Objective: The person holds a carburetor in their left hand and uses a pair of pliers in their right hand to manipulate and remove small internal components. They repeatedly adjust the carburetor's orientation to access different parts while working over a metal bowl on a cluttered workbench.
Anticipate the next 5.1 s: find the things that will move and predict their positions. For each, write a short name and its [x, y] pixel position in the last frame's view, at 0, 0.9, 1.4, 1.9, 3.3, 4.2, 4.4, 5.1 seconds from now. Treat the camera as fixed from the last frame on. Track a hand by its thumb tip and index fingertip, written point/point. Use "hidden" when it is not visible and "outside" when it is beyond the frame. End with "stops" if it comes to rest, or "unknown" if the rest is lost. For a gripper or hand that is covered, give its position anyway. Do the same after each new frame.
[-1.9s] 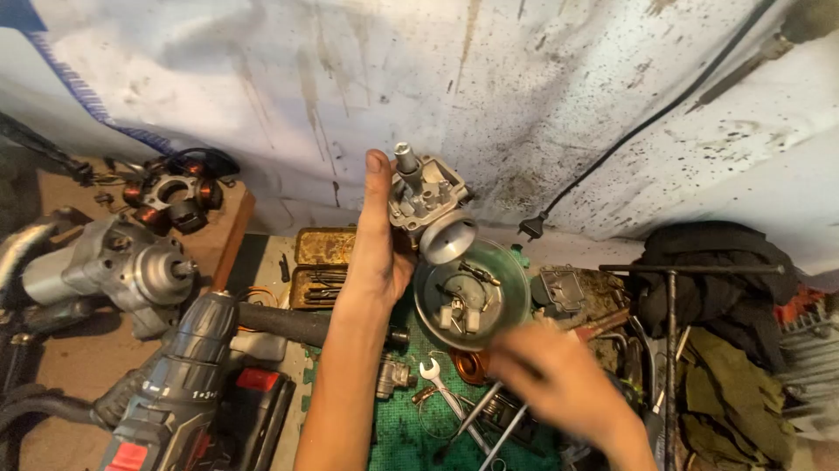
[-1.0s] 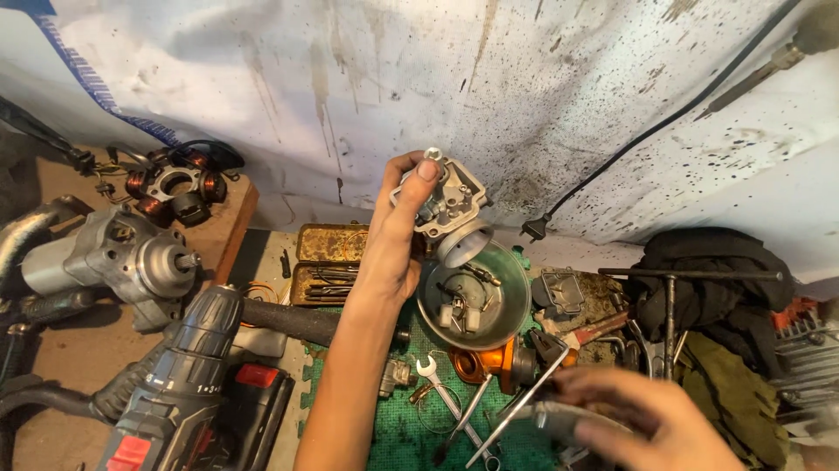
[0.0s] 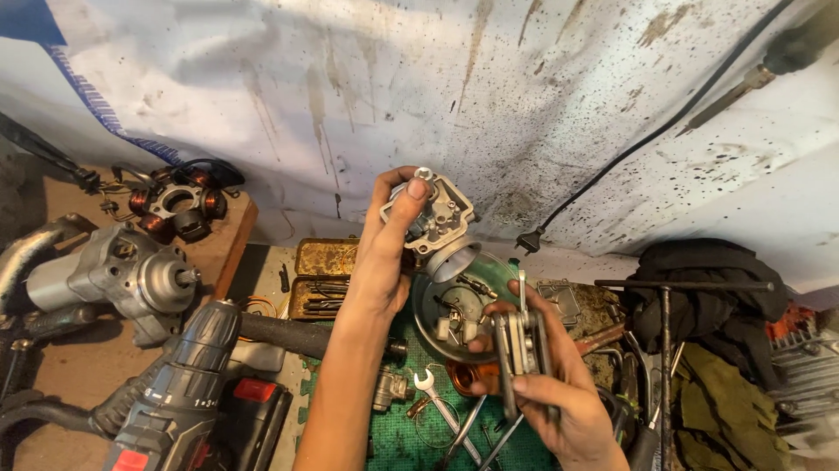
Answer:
silver carburetor body: [435, 225] [445, 226] [446, 228] [451, 231] [451, 230] [450, 231] [454, 232] [458, 232]
folding multi-tool with dark side plates: [523, 360] [515, 422] [505, 400] [496, 378] [514, 318] [516, 315] [521, 318] [513, 316]
small steel socket: [423, 175] [438, 179] [442, 183] [451, 188] [452, 186] [455, 188] [458, 189] [465, 191]
left hand: [415, 184]/[422, 174] [429, 186]/[433, 178] [434, 191]/[432, 176] [444, 198]/[435, 178] [443, 195]/[433, 176] [446, 198]/[432, 175] [451, 198]/[436, 176] [456, 200]/[440, 178]
right hand: [517, 377]/[514, 287] [502, 445]/[513, 380] outside/[431, 468] [508, 362]/[505, 314] [520, 273]/[528, 259] [557, 272]/[522, 270] [563, 273]/[531, 279] [526, 304]/[542, 285]

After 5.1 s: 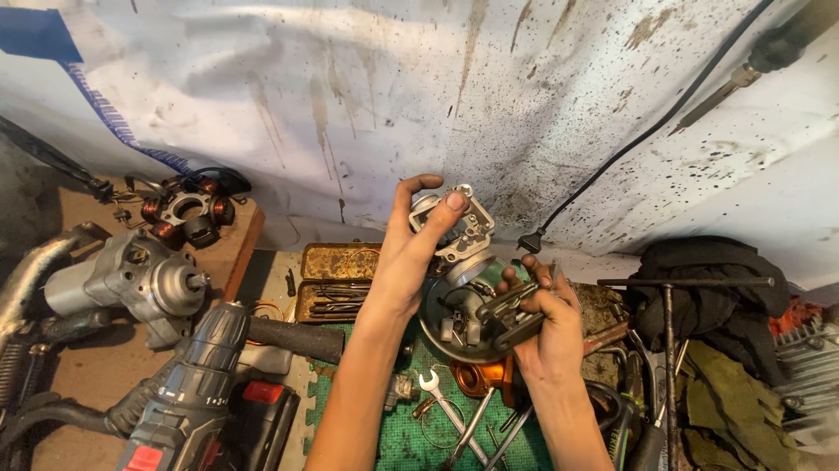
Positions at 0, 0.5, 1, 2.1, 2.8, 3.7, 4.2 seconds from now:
silver carburetor body: [458, 232] [458, 231] [452, 228] [455, 230] [449, 223] [429, 226] [407, 233]
folding multi-tool with dark side plates: [514, 314] [529, 315] [540, 329] [536, 312] [548, 272] [545, 293] [476, 337]
small steel socket: [464, 192] [464, 189] [457, 186] [461, 187] [497, 224] [484, 246] [446, 279]
left hand: [455, 201]/[440, 181] [454, 196]/[440, 178] [447, 194]/[434, 175] [450, 195]/[437, 176] [493, 236]/[437, 166] [484, 262]/[445, 197] [420, 221]/[423, 204]
right hand: [526, 303]/[542, 283] [594, 291]/[538, 269] [564, 280]/[528, 274] [512, 293]/[513, 291] [524, 250]/[532, 217] [503, 282]/[511, 239] [443, 332]/[457, 284]

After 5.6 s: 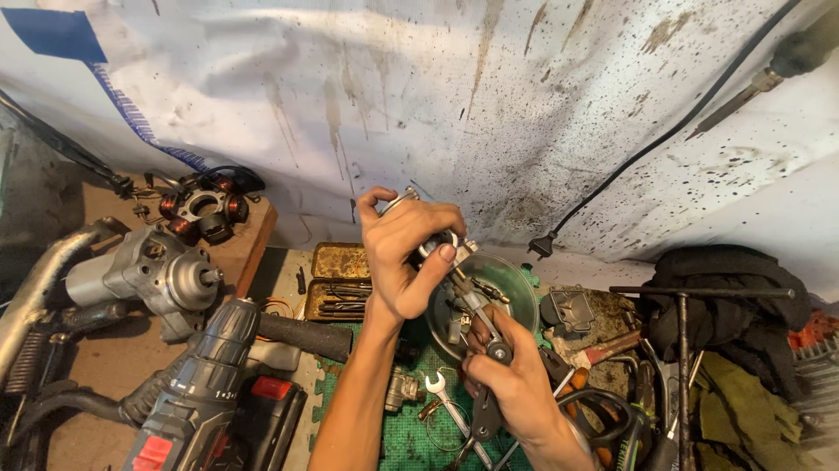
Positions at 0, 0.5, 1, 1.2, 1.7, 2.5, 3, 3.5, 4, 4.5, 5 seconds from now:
silver carburetor body: [435, 243] [436, 245] [429, 238] [426, 249] [442, 262] [447, 266] [448, 266] [485, 341] [474, 323] [465, 328] [475, 331]
folding multi-tool with dark side plates: [490, 379] [489, 381] [506, 382] [514, 383] [493, 426] [535, 351] [532, 316] [600, 276] [525, 263] [523, 275] [534, 281]
small steel socket: [468, 292] [470, 296] [478, 295] [477, 340] [476, 385] [515, 328] [491, 318] hidden hidden hidden hidden
left hand: [452, 249]/[453, 232] [454, 249]/[452, 230] [441, 233]/[441, 213] [409, 209]/[427, 205] [419, 205]/[441, 210] [425, 206]/[452, 215] [428, 205]/[451, 215] [543, 291]/[542, 255] [494, 248]/[524, 228] [501, 258]/[530, 241] [519, 271]/[539, 240]
right hand: [466, 360]/[479, 342] [465, 359]/[477, 343] [474, 343]/[481, 317] [483, 383]/[482, 337] [475, 402]/[469, 393] [515, 337]/[525, 322] [525, 308]/[520, 297] [771, 293]/[696, 315] [526, 331]/[546, 262] [519, 347]/[525, 257] [532, 340]/[554, 272]

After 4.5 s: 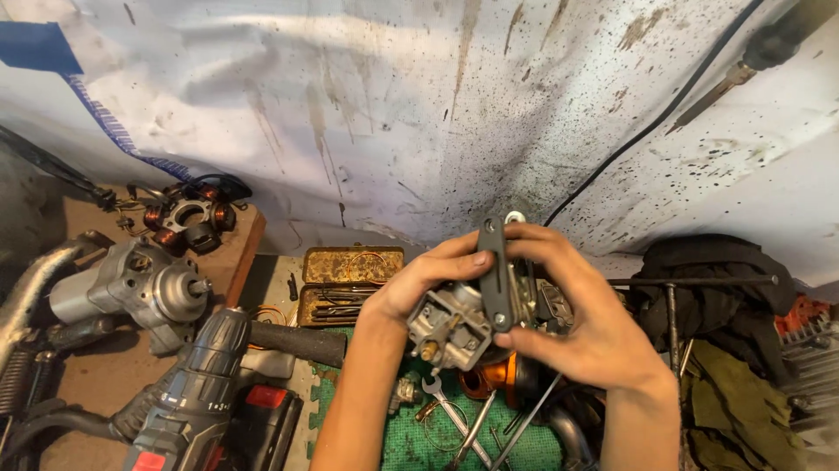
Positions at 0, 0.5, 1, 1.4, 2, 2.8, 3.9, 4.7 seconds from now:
silver carburetor body: [451, 327] [460, 330] [466, 309] [449, 316] [461, 336] [471, 370] [450, 295] [443, 280]
folding multi-tool with dark side plates: [505, 272] [516, 278] [502, 239] [494, 243] [507, 261] [527, 292] [570, 278] [568, 278]
left hand: [482, 256]/[512, 238] [500, 268]/[521, 238] [481, 221]/[505, 214] [465, 223]/[502, 235] [478, 232]/[514, 244] [515, 275]/[520, 241] [442, 204]/[484, 203] [424, 200]/[463, 202]
right hand: [503, 343]/[505, 254] [516, 336]/[533, 268] [523, 285]/[548, 294] [530, 344]/[519, 288] [561, 362]/[528, 269] [535, 295]/[557, 244] [537, 277]/[542, 272] [590, 247]/[558, 245]

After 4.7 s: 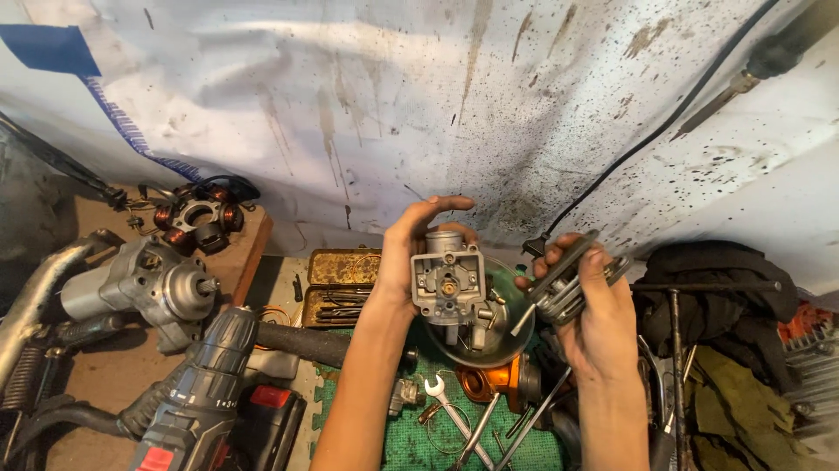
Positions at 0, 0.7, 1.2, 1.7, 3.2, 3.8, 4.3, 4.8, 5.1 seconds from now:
silver carburetor body: [448, 279] [411, 240] [420, 245] [422, 247] [470, 277] [473, 275] [472, 278] [468, 268] [460, 250]
folding multi-tool with dark side plates: [573, 279] [556, 324] [521, 343] [530, 356] [530, 356] [530, 356] [530, 356] [530, 356] [523, 353]
small brass jet: hidden hidden hidden hidden [518, 302] [512, 295] [508, 298] [469, 257] [448, 226]
left hand: [431, 199]/[469, 202] [357, 204]/[395, 195] [378, 207]/[411, 203] [383, 208]/[412, 203] [452, 221]/[463, 230] [453, 235]/[467, 232] [444, 229]/[461, 230] [431, 214]/[458, 224] [411, 206]/[443, 210]
right hand: [596, 248]/[563, 246] [536, 308]/[543, 289] [495, 345]/[529, 306] [514, 307]/[500, 299] [512, 311]/[523, 298] [516, 296]/[529, 283] [517, 310]/[524, 292] [545, 323]/[555, 292] [500, 379]/[520, 318]

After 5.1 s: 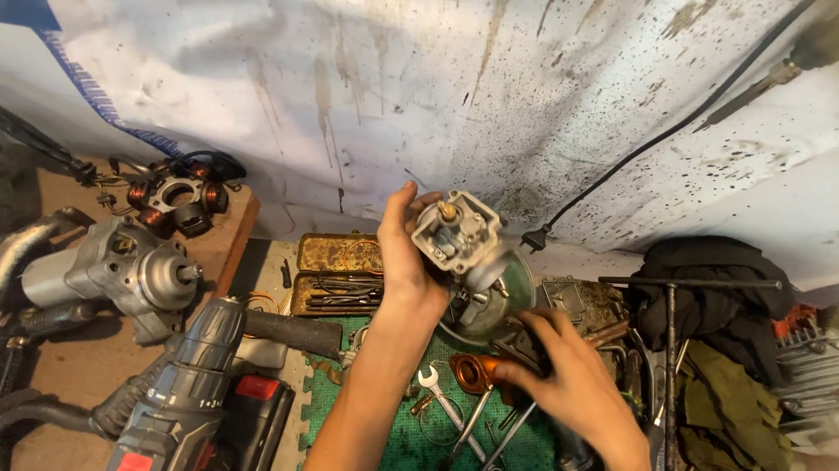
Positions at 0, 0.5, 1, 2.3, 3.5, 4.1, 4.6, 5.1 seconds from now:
silver carburetor body: [460, 237] [481, 219] [484, 263] [453, 246] [469, 262] [466, 257] [453, 264] [453, 250]
folding multi-tool with dark side plates: [523, 345] [605, 327] [655, 290] [539, 349] [585, 325] [578, 341] [575, 390] [585, 349]
small brass jet: [448, 211] [463, 180] [509, 265] [467, 255] [507, 283] [506, 283] [484, 293] hidden
left hand: [408, 188]/[442, 193] [443, 175]/[460, 179] [496, 255]/[484, 209] [416, 222]/[444, 189] [475, 249]/[479, 206] [476, 256]/[476, 205] [463, 285]/[465, 232] [452, 236]/[456, 205]
right hand: [498, 371]/[519, 308] [630, 311]/[605, 318] [635, 321]/[677, 276] [507, 367]/[518, 311] [541, 332]/[544, 279] [545, 331]/[542, 285] [576, 332]/[514, 342] [547, 342]/[554, 314]

